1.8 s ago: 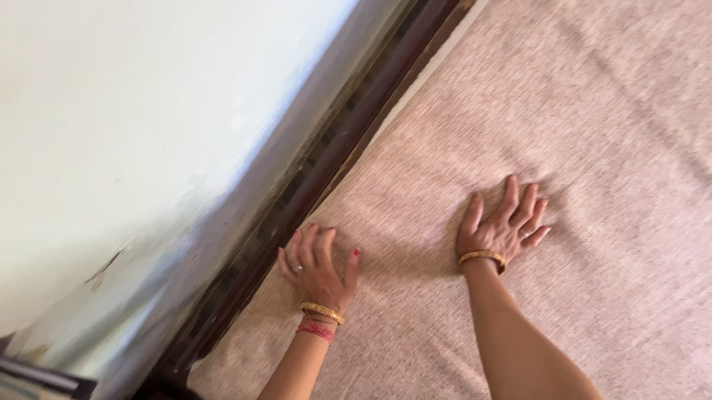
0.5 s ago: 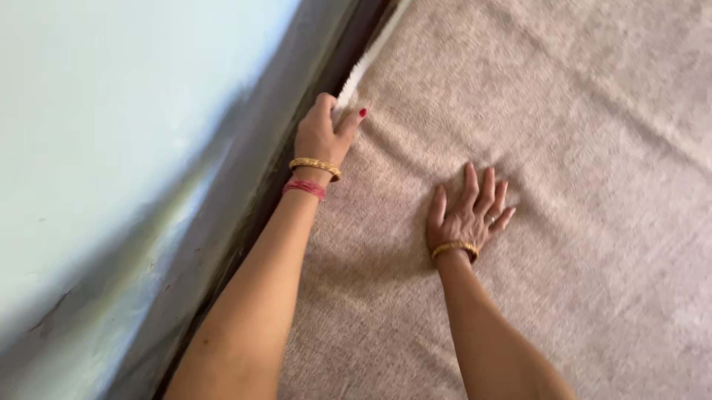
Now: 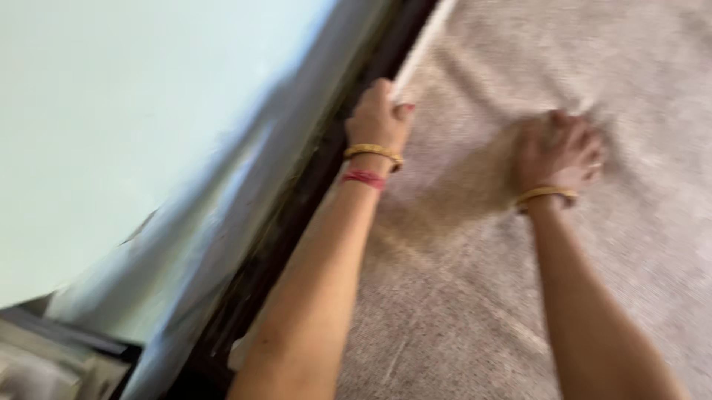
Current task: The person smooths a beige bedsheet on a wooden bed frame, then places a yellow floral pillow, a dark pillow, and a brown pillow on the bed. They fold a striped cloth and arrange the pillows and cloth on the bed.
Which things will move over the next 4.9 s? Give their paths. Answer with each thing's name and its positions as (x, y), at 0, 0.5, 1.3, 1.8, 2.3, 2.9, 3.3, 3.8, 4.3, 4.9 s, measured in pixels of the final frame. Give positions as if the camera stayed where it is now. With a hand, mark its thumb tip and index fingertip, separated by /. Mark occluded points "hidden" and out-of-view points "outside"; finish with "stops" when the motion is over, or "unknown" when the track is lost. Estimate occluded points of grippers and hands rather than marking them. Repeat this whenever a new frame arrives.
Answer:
beige bedsheet: (523, 222) (505, 249) (513, 249) (500, 240) (506, 289) (469, 290) (476, 249) (507, 154) (567, 101) (538, 151)
left hand: (408, 102)/(390, 89) (444, 134)/(436, 126) (443, 188)/(414, 161) (424, 155)/(399, 156) (358, 269)/(328, 256) (295, 318)/(270, 310) (242, 312)/(233, 317) (436, 92)/(425, 45) (445, 95)/(434, 49) (424, 73)/(407, 29)
right hand: (531, 126)/(561, 114) (508, 57)/(510, 49) (531, 91)/(499, 62) (500, 68)/(491, 33) (416, 234)/(416, 190) (398, 223)/(400, 176) (357, 223)/(349, 184) (487, 134)/(503, 111) outside (506, 81)/(537, 46)

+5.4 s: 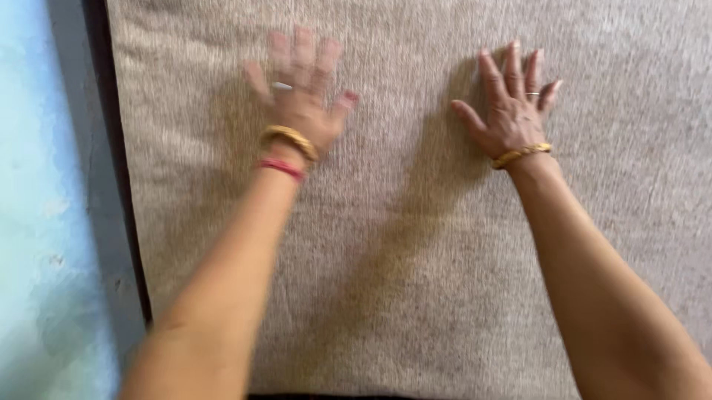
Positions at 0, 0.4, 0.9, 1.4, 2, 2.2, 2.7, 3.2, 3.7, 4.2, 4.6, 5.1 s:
beige bedsheet: (423, 194) (422, 220) (407, 257) (397, 305) (443, 241) (485, 241) (651, 290) outside outside hidden hidden hidden
left hand: (349, 98)/(331, 46) (372, 248)/(356, 201) (339, 256)/(321, 220) (330, 315)/(313, 283) (255, 260)/(212, 238) (306, 261)/(273, 235) (676, 290)/(673, 235) (667, 366)/(676, 330) outside outside outside unknown
right hand: (452, 106)/(486, 55) (435, 234)/(453, 194) (428, 263)/(449, 225) (423, 350)/(449, 316) (400, 326)/(414, 286) (464, 312)/(484, 274) outside (691, 346)/outside outside outside outside outside

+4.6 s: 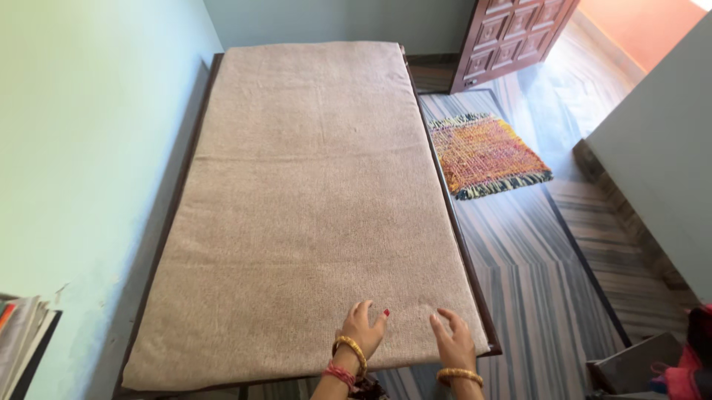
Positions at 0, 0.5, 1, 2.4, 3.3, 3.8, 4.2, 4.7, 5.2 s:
beige bedsheet: (311, 206) (311, 206) (311, 206) (311, 206) (327, 104) (327, 76) (320, 81) (324, 75) (312, 82)
left hand: (385, 315)/(368, 300) (468, 248)/(448, 246) (491, 180)/(468, 184) (404, 34)/(390, 44) (376, 71)/(362, 75) (358, 45)/(347, 41) (353, 50)/(346, 50) (351, 43)/(342, 48) (358, 45)/(347, 46)
right hand: (433, 319)/(440, 315) (532, 271)/(530, 267) (577, 177)/(570, 180) (439, 22)/(435, 27) (393, 69)/(383, 74) (365, 48)/(357, 43) (363, 52)/(360, 50) (372, 42)/(371, 43) (392, 59)/(393, 56)

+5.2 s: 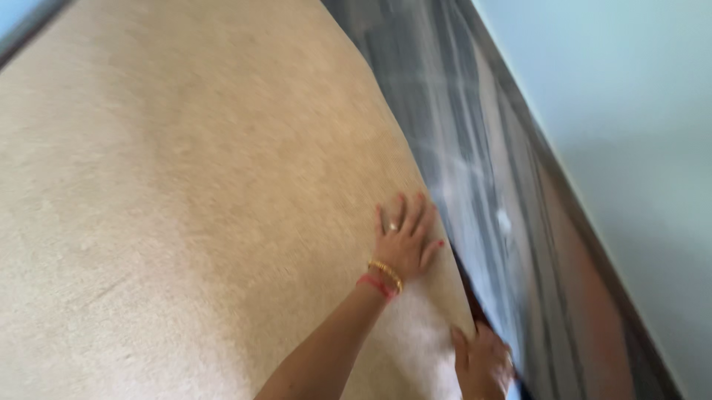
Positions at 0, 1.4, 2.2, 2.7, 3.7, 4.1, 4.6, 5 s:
beige bedsheet: (211, 211) (107, 83) (102, 110) (172, 240) (104, 224) stops
left hand: (439, 243)/(430, 205) (293, 101)/(261, 81) (294, 98)/(261, 76) (253, 102)/(229, 80) outside outside outside unknown
right hand: (456, 333)/(481, 326) (333, 39)/outside (233, 41)/outside (229, 61)/(227, 25) (215, 352)/(218, 324) outside outside outside

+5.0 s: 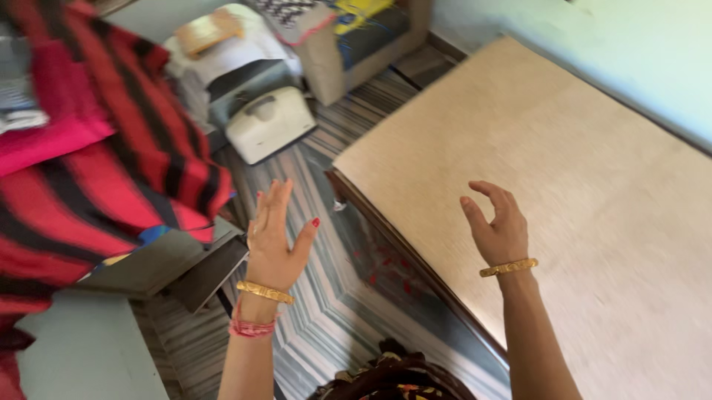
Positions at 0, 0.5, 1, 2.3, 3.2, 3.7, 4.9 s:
yellow floral pillow: hidden outside outside outside (379, 87) (455, 45) outside
left hand: (314, 224)/(286, 183) (124, 37)/outside outside outside (285, 18)/outside outside outside
right hand: (469, 201)/(476, 188) (281, 65)/(285, 56) outside outside (428, 60)/(449, 45) (536, 42)/(539, 44) (556, 29)/(560, 27)

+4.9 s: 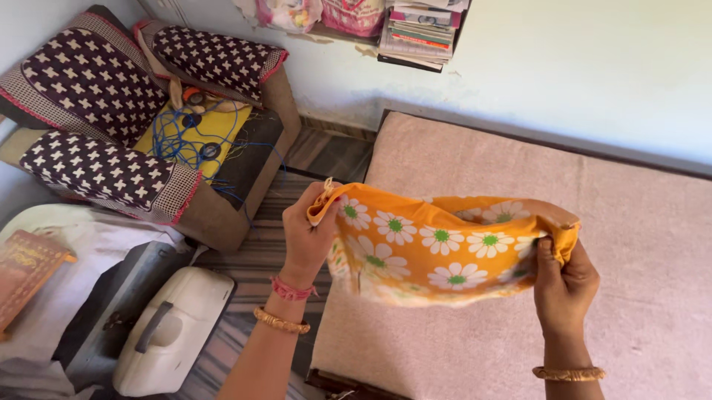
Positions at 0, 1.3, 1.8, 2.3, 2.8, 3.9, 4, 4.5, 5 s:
yellow floral pillow: (443, 244) (378, 180) (380, 198) (375, 204) (377, 181) (416, 169) (416, 169) (416, 169) hidden
left hand: (337, 197)/(338, 190) (354, 192)/(349, 191) (355, 215)/(346, 216) (362, 203)/(353, 200) (361, 175)/(356, 173) (348, 315)/(347, 328) (350, 313)/(350, 326) (324, 299)/(333, 306) (75, 253)/(74, 252)
right hand: (545, 240)/(542, 230) (408, 220)/(409, 220) (405, 241)/(411, 244) (392, 230)/(402, 236) (395, 191)/(404, 193) (383, 267)/(383, 270) (378, 272)/(378, 274) (331, 291)/(333, 294) (148, 233)/(140, 236)

